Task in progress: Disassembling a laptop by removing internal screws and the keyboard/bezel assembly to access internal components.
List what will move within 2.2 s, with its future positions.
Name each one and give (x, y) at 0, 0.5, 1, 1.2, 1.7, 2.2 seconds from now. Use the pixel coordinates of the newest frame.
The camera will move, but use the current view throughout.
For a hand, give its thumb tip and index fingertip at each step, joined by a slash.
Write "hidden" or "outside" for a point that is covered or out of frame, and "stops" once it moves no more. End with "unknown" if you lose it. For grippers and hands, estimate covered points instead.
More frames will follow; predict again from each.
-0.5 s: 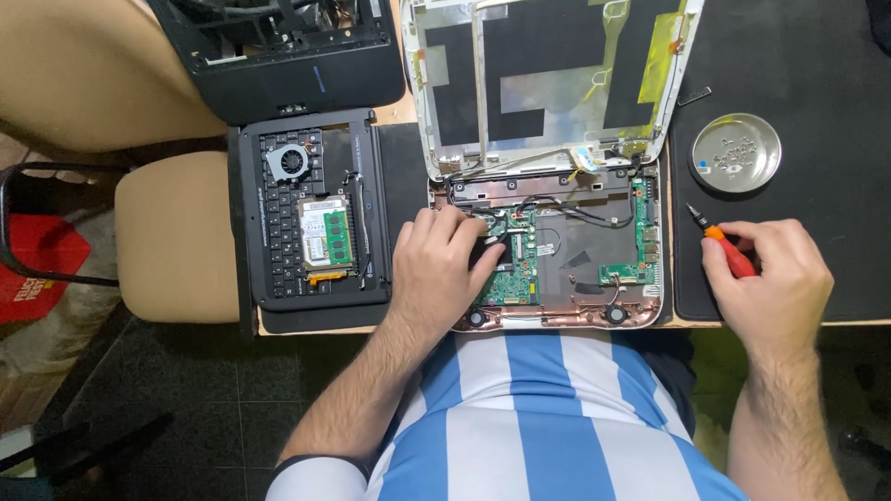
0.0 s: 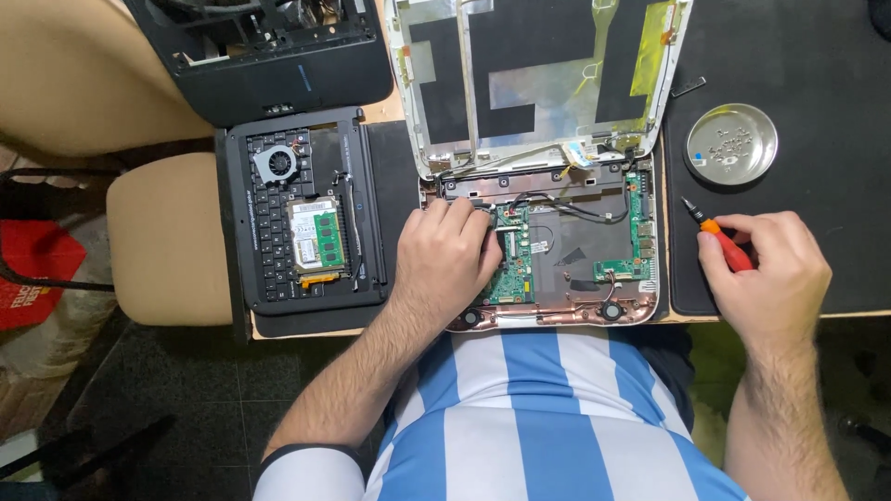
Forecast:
red and orange screwdriver: (720, 237) (721, 236) (748, 242) (699, 259) (666, 280) (648, 280)
left hand: (486, 228)/(479, 234) (451, 218)/(447, 207) (426, 278)/(427, 278) (437, 286)/(437, 284) (495, 278)/(499, 275) (583, 272)/(582, 264)
right hand: (712, 231)/(723, 222) (717, 230)/(728, 224) (749, 235)/(746, 234) (705, 252)/(688, 262) (660, 280)/(655, 263) (636, 271)/(640, 267)

